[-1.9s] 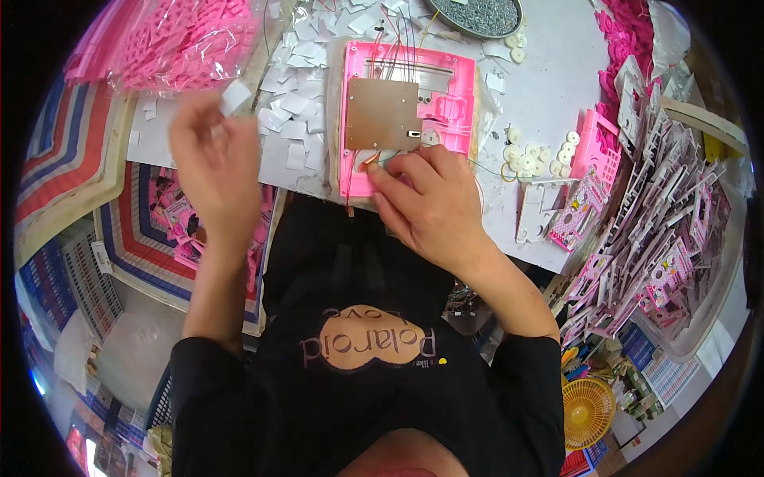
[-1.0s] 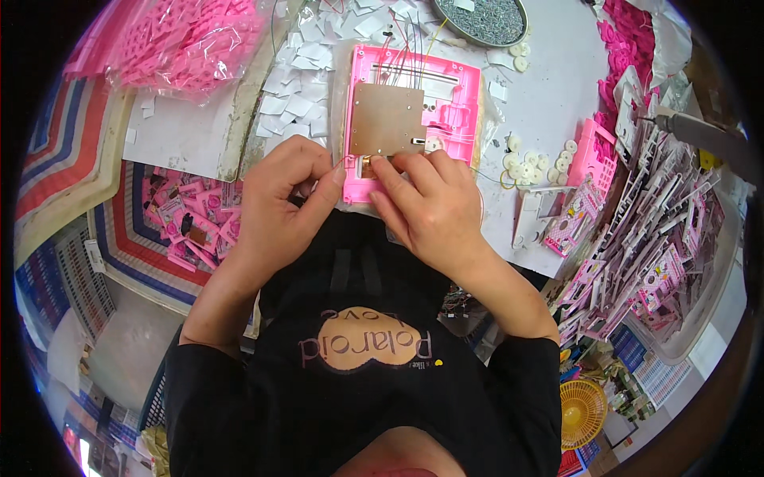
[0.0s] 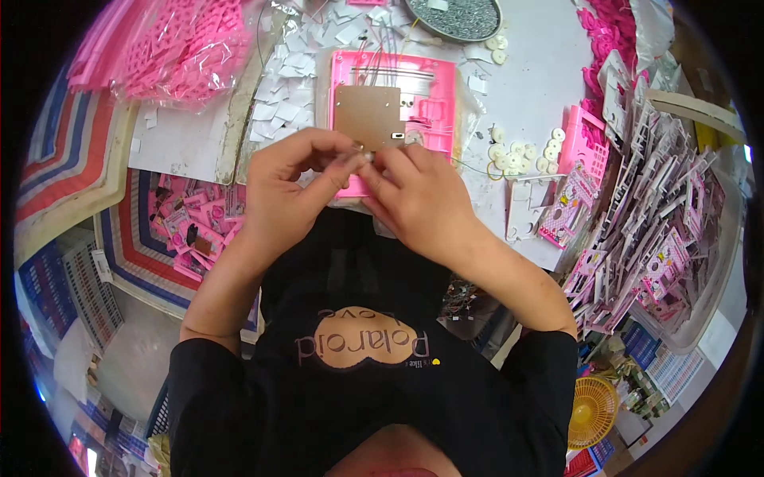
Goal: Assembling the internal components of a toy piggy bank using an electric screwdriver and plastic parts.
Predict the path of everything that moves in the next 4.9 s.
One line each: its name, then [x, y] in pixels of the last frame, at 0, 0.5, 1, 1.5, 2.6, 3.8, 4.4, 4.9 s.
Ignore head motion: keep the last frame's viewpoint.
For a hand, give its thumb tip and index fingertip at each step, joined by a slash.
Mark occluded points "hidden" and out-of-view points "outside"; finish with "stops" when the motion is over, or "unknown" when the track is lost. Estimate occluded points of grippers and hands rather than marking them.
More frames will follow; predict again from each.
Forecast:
left hand: [348, 160]/[350, 151] [355, 159]/[358, 142] [332, 208]/[355, 167] [386, 210]/[411, 190] [388, 211]/[421, 188] [384, 74]/[382, 67] [365, 81]/[362, 76] [393, 94]/[389, 88]
right hand: [376, 197]/[364, 159] [428, 165]/[426, 153] [432, 214]/[431, 205] [426, 202]/[427, 193] [387, 71]/[401, 71] [423, 80]/[416, 65] [414, 67]/[409, 56] [413, 138]/[415, 132]

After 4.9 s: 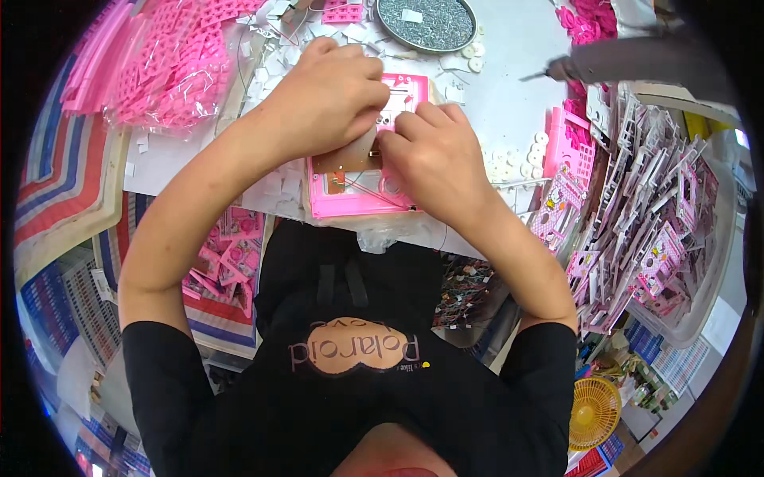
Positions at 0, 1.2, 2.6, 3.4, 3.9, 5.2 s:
left hand: [371, 111]/[366, 106] [379, 97]/[376, 95] [357, 126]/[373, 114] [348, 80]/[343, 71] [356, 106]/[356, 98] [326, 103]/[324, 92]
right hand: [393, 153]/[394, 147] [395, 123]/[393, 114] [395, 146]/[390, 130] [388, 108]/[387, 84] [384, 127]/[375, 95] [380, 137]/[357, 85]

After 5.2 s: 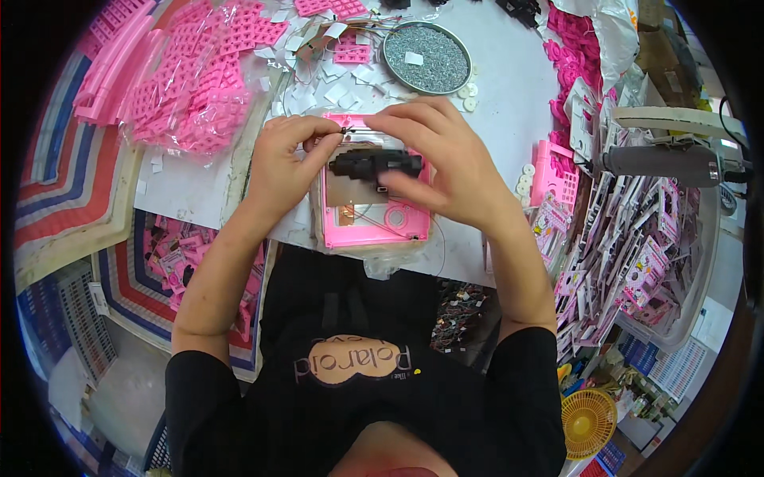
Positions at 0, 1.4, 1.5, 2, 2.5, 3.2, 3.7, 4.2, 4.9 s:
gray electric screwdriver: [663, 163] [663, 163] [663, 163] [663, 163] [663, 163] [663, 163] [663, 163] [601, 81] [588, 231]
left hand: [337, 141]/[336, 131] [349, 165]/[355, 157] [348, 166]/[354, 156] [353, 169]/[355, 159] [363, 157]/[354, 155] [366, 158]/[355, 156] [399, 81]/[390, 78] [438, 68]/[435, 65] [381, 207]/[385, 193]
right hand: [388, 176]/[371, 130] [399, 192]/[381, 156] [398, 191]/[380, 153] [399, 191]/[379, 165] [402, 188]/[380, 165] [402, 193]/[394, 168] [639, 200]/[674, 196] [573, 49]/[579, 27] [535, 234]/[524, 161]

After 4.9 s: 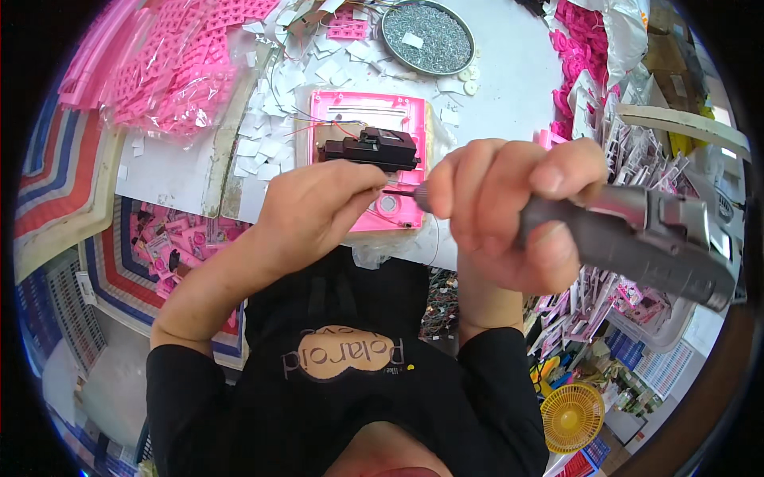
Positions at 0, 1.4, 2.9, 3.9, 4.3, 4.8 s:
black plastic motor mechanism: [371, 149] [365, 157] [371, 109] stops
gray electric screwdriver: [603, 234] [550, 164] [658, 70] [595, 44] [621, 146] [609, 174]
left hand: [373, 193]/[378, 178] [354, 177]/[355, 141] [350, 164]/[352, 109] [431, 43]/[428, 46] [417, 130]/[416, 121] [398, 160]/[399, 150]
right hand: [554, 237]/[548, 153] [403, 128]/[414, 86] [397, 104]/[413, 86] [565, 9]/outside [576, 114]/[582, 43] [523, 141]/[538, 58]

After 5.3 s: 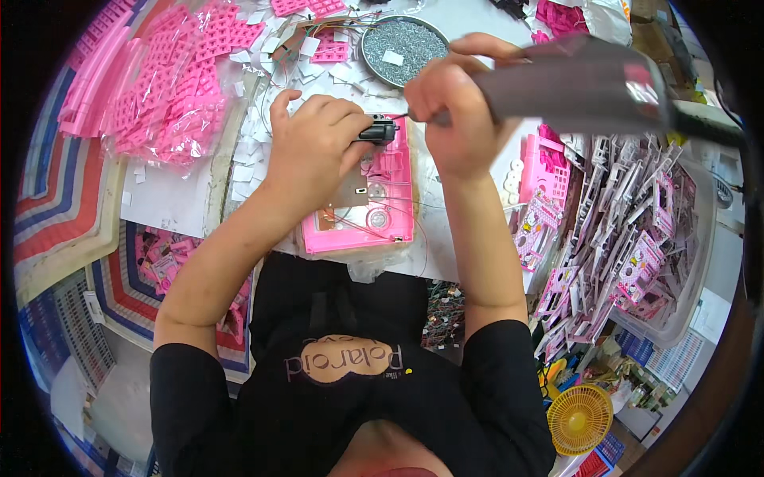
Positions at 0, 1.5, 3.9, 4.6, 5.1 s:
gray electric screwdriver: [555, 89] [606, 86] stops
left hand: [365, 144]/[368, 123] [202, 271]/[198, 245] unknown
right hand: [439, 76]/[447, 47] [527, 100]/[529, 99] [373, 195]/[377, 173] [376, 179]/[372, 169] [403, 189]/[404, 167]

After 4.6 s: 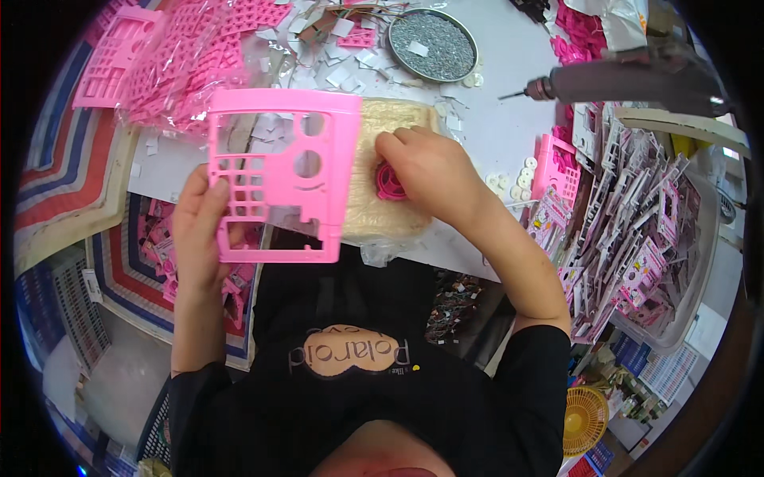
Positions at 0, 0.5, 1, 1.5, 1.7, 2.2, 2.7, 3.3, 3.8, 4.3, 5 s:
pink plastic panel with keypad holes: [282, 174] [293, 167] [323, 160] [387, 224] [366, 199] [374, 173] [355, 171] [333, 172] [330, 175] [321, 162] [312, 146]
Hello Kitty printed faceplate: [548, 224] [548, 224] [571, 213] [381, 241] [349, 198] [333, 166] [330, 186] [325, 190] [320, 192] [302, 177] [294, 160]
left hand: [217, 178]/[227, 169] [234, 168]/[242, 144] [269, 160]/[272, 125] [314, 151]/[378, 164] [322, 209]/[326, 152] [340, 206]/[228, 102] [333, 208]/[265, 110] [230, 139]/[250, 116] [226, 136]/[261, 132] [216, 119]/[256, 111] [355, 233]/[209, 115]
right hand: [396, 164]/[392, 153] [422, 175]/[425, 153] [549, 217]/[579, 197] [417, 264]/[400, 244] [447, 209]/[485, 138] [421, 185]/[414, 143] [384, 196]/[387, 156] [362, 250]/[369, 152] [374, 279]/[375, 178] [368, 283]/[361, 179] [353, 259]/[369, 168]

